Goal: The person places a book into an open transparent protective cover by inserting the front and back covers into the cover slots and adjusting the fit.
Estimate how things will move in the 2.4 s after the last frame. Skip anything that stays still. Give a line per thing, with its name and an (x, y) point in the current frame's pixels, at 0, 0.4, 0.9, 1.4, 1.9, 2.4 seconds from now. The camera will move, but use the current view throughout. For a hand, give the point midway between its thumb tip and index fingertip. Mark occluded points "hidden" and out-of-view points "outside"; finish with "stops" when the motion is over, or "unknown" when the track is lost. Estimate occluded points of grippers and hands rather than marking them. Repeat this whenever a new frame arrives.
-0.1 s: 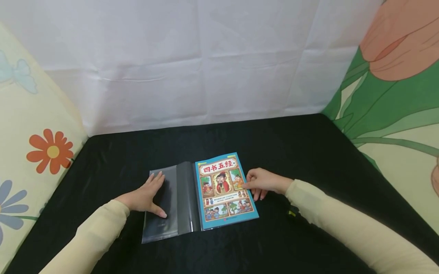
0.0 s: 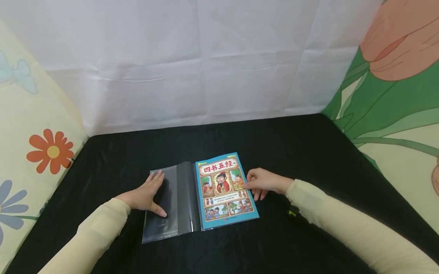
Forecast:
right hand: (255, 187) (254, 186) (254, 186) (251, 182) (237, 160) (224, 165)

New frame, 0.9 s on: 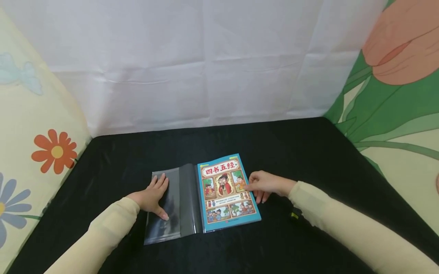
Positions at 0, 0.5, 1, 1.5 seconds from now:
right hand: (256, 188) (253, 184) (239, 162) (227, 166)

